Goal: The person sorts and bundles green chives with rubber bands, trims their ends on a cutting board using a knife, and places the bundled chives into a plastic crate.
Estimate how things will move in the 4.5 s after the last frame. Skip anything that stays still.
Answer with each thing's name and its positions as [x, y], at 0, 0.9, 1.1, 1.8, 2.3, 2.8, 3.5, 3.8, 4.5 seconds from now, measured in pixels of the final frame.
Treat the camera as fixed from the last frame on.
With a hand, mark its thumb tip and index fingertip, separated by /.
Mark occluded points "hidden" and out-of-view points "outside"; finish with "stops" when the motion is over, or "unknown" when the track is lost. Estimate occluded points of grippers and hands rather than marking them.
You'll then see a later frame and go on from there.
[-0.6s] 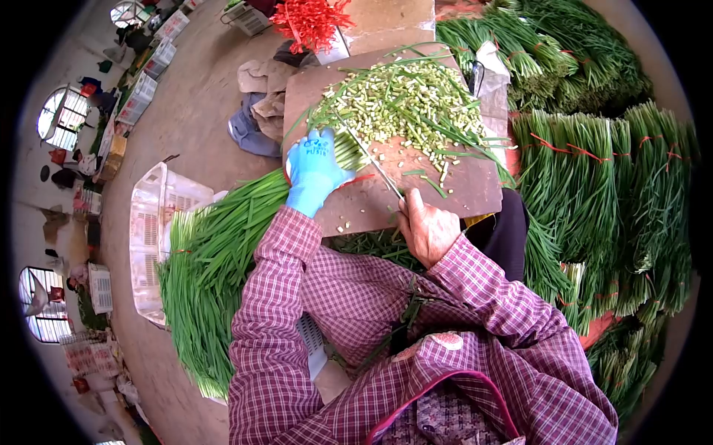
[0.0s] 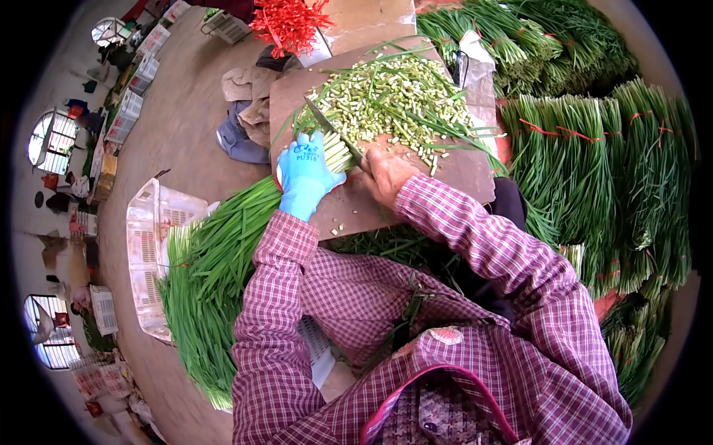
chive bundle with red tie: [258, 206] [271, 214] [260, 233] [272, 298] [292, 320] [302, 338] [304, 344] [299, 345] [302, 326]
knife with wooden handle: [351, 147] [371, 143] [378, 144] stops
left hand: [338, 175]/[318, 142] [295, 209]/[283, 144] [279, 231]/[259, 156] [269, 302]/[261, 246] [283, 331]/[277, 280] [295, 356]/[290, 305] [289, 348]/[284, 302] [287, 345]/[283, 300] [288, 337]/[280, 296]
right hand: [362, 174]/[370, 162] [379, 170]/[377, 139] [352, 159]/[345, 135] [306, 199]/[289, 164] [345, 200]/[342, 187] [334, 296]/[343, 270] [350, 290]/[356, 268] [356, 294]/[373, 265] [473, 112]/[467, 112]

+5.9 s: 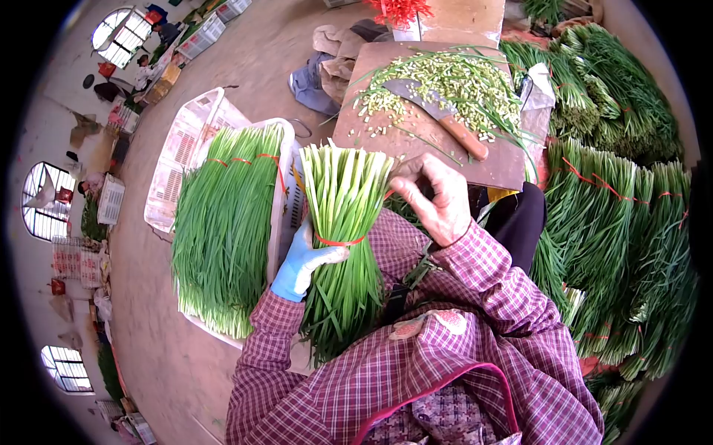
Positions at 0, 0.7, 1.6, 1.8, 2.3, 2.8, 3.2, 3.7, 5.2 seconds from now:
chive bundle with red tie: [342, 247] [347, 252] [341, 254] [340, 252] [320, 246] [352, 242] [365, 245] [393, 257] [172, 184]
left hand: [346, 247]/[333, 202] [364, 262]/[341, 200] [359, 267]/[338, 200] [339, 256]/[335, 210] [322, 241]/[304, 198] [379, 277]/[307, 214] [368, 296]/[282, 228] [381, 307]/[317, 222] [173, 187]/[157, 163]
right hand: [397, 186]/[404, 179] [354, 171]/[356, 149] [344, 179]/[357, 160] [338, 157]/[348, 145] [364, 218]/[382, 169] [367, 219]/[353, 188] [403, 206]/[363, 193] [440, 201]/[358, 184] [281, 191]/[276, 191]

